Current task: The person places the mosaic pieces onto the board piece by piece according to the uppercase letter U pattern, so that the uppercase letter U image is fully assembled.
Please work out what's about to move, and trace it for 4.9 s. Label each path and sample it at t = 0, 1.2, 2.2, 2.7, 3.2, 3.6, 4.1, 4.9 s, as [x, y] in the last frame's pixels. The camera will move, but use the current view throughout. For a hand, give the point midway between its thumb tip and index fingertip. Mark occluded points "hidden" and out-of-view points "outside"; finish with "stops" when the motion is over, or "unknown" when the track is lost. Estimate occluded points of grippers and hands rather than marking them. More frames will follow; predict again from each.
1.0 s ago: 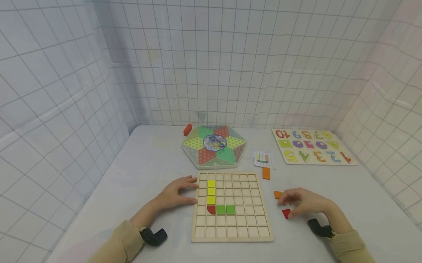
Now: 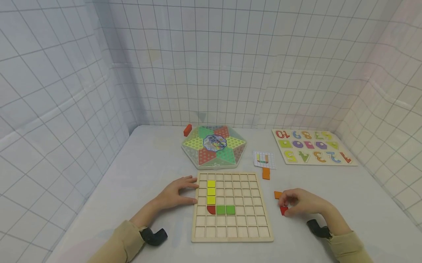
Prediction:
red quarter-circle tile: [284, 210] [283, 210] [283, 208] [280, 206] [260, 202] [245, 203] [240, 208] [239, 210]
right hand: [276, 210] [276, 211] [274, 209] [272, 207] [251, 202] [237, 204] [231, 209] [231, 210]

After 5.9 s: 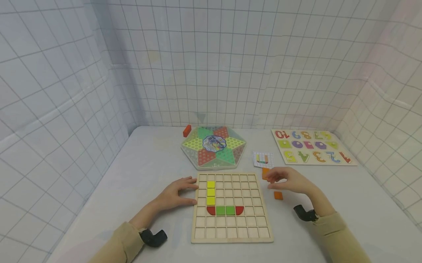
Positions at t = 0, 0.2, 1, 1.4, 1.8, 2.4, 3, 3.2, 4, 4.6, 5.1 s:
orange square tile: [278, 195] [278, 195] [278, 195] [278, 195] [278, 195] [278, 195] [278, 195] [278, 195] [277, 194] [270, 188] [254, 187]
right hand: [260, 182] [262, 182] [264, 188] [266, 189] [267, 191] [267, 193] [268, 194] [269, 195] [268, 194] [261, 189] [244, 187]

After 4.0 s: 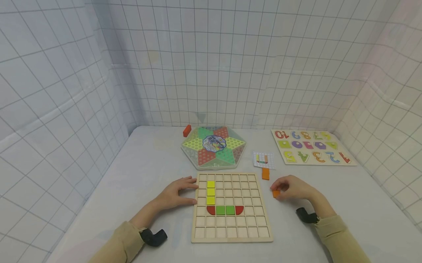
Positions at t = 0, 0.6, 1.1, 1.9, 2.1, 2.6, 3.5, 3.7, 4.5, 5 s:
orange square tile: [276, 194] [270, 188] [253, 187] [237, 196] [237, 198] stops
right hand: [268, 194] [260, 189] [244, 187] [228, 198] [229, 200] [229, 201] [231, 185] [237, 178] [254, 172] [257, 174]

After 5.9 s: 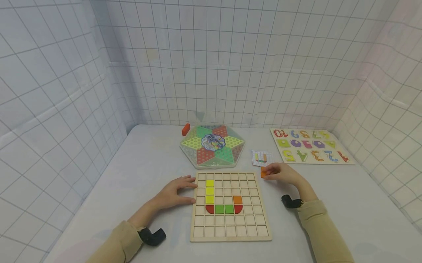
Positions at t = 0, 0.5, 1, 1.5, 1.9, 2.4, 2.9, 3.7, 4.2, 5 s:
orange square tile: [264, 175] [264, 175] [264, 176] [264, 177] [264, 178] [263, 178] [263, 175] [247, 176] [240, 185] [236, 190]
right hand: [257, 174] [258, 175] [258, 176] [258, 177] [258, 178] [257, 178] [257, 176] [241, 178] [234, 187] [230, 191]

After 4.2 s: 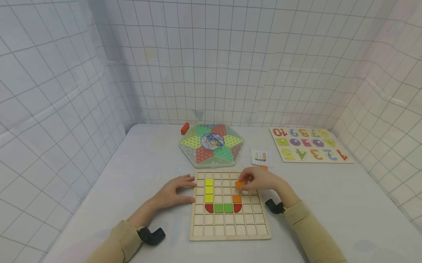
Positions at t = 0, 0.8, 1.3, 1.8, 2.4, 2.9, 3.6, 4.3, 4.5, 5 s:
right hand: [233, 186] [230, 190] [229, 190] [230, 187] [241, 170] [252, 160] [255, 162] [256, 164] stops

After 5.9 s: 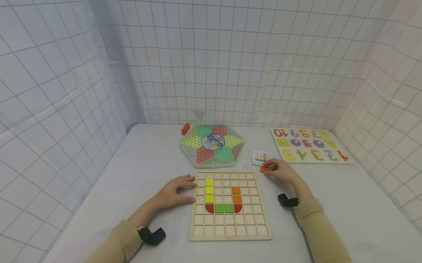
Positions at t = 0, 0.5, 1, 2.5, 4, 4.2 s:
orange square tile: [264, 169] [264, 170] [263, 170] [249, 172] [235, 183] [235, 182]
right hand: [257, 169] [257, 171] [257, 171] [242, 173] [229, 182] [229, 182]

